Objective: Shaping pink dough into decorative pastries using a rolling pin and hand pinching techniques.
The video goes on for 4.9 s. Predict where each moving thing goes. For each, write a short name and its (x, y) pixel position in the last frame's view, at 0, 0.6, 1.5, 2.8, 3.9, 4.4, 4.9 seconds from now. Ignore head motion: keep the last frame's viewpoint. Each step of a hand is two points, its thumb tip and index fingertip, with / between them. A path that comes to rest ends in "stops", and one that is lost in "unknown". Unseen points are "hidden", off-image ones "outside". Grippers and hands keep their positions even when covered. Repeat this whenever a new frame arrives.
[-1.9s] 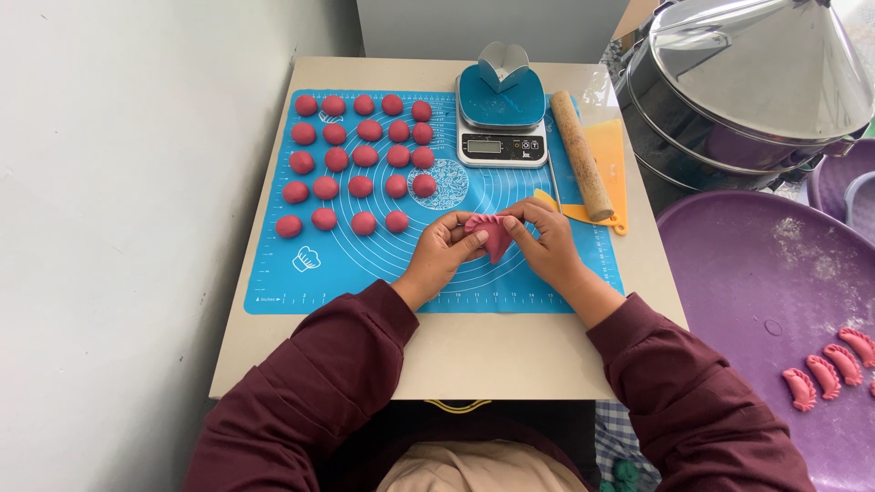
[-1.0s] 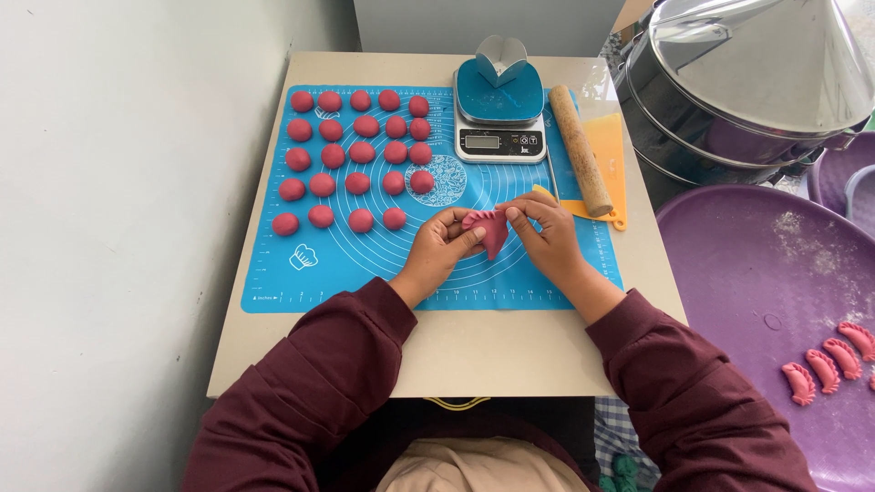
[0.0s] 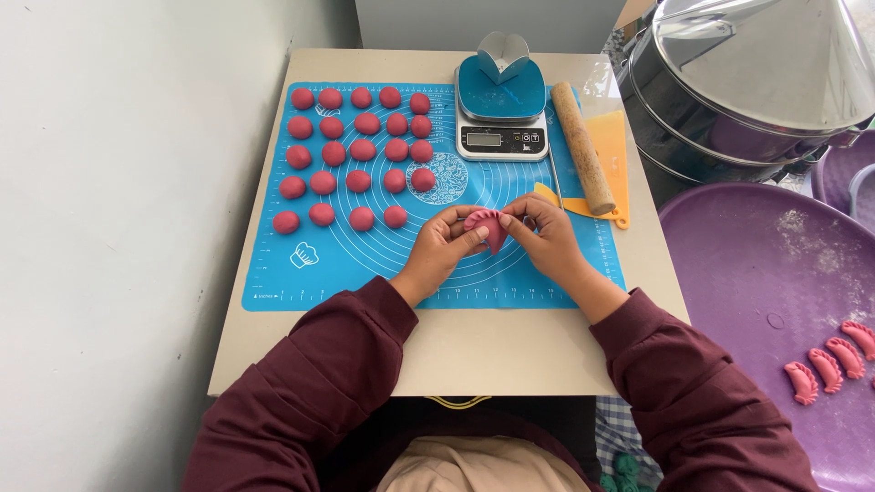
left hand: (488, 228)/(488, 210) (493, 240)/(493, 222) (495, 244)/(494, 227) (496, 242)/(495, 225) (488, 234)/(487, 218) (491, 236)/(490, 218) (494, 239)/(496, 225)

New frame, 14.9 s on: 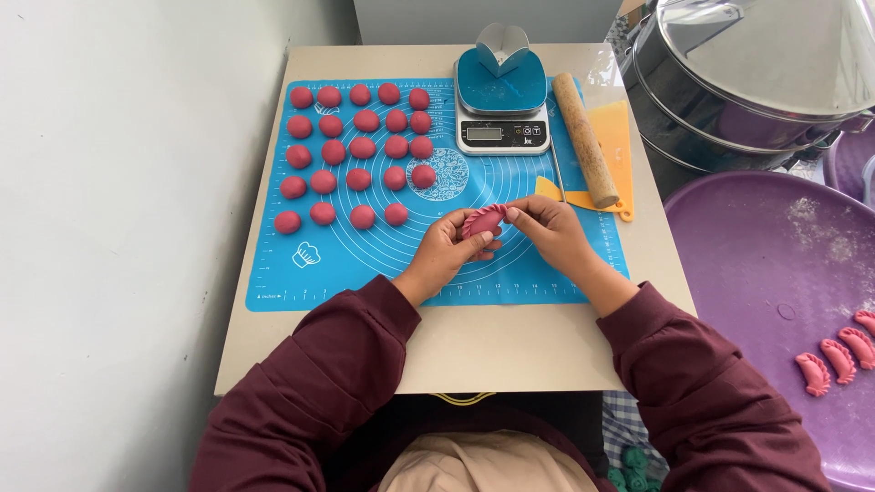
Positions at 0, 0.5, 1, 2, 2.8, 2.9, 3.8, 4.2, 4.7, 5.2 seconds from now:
pink crimped dumpling: (484, 221) (484, 222) (524, 234) outside hidden hidden hidden hidden hidden hidden
pink dough ball: (395, 215) (395, 215) (395, 215) (395, 215) (395, 215) (395, 215) (409, 196) (432, 215) (450, 224) (470, 243)
left hand: (491, 236)/(493, 216) (491, 236)/(493, 217) (524, 259)/(505, 199) (525, 301)/(533, 261) (544, 299)/(566, 274) (547, 291)/(571, 274) (360, 161)/(370, 152) (453, 213)/(449, 197) (468, 232)/(462, 204) (483, 248)/(482, 210)
right hand: (508, 208)/(499, 209) (505, 211)/(502, 211) (523, 236)/(524, 231) outside outside outside (404, 198)/(400, 182) (432, 226)/(433, 195) (537, 161)/(546, 145) (589, 157)/(610, 127)

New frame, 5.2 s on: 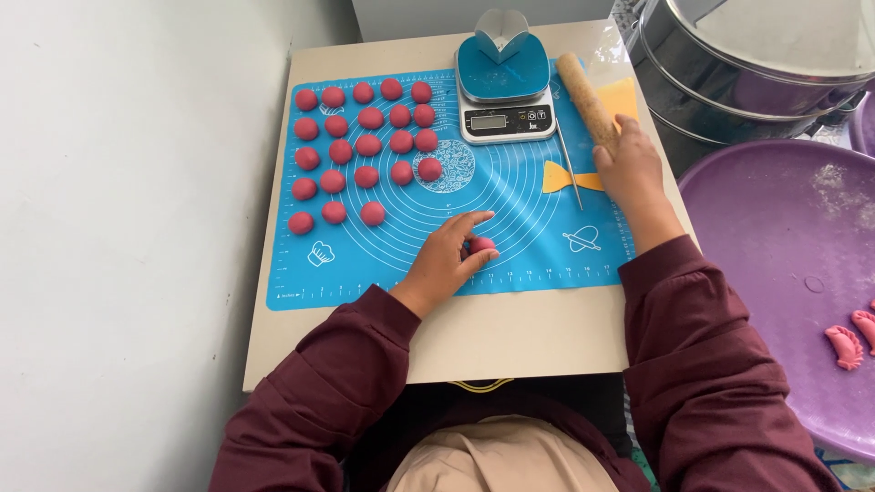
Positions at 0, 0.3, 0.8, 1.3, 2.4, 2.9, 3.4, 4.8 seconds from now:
wooden rolling pin: (593, 115) (646, 64) (665, 70) (645, 67) (590, 81) (546, 96) (506, 145) (484, 227)
left hand: (494, 250)/(491, 212) (499, 287)/(496, 237) (471, 288)/(463, 286) (457, 266)/(453, 257) (278, 258)/(267, 275) (420, 235)/(410, 201) (492, 259)/(497, 235) (432, 210)/(437, 166)
right hand: (597, 149)/(617, 117) (627, 122)/(651, 98) (640, 116)/(671, 92) (618, 119)/(659, 90) (591, 141)/(621, 106) (565, 152)/(585, 114) (545, 180)/(546, 145) (513, 220)/(508, 186)

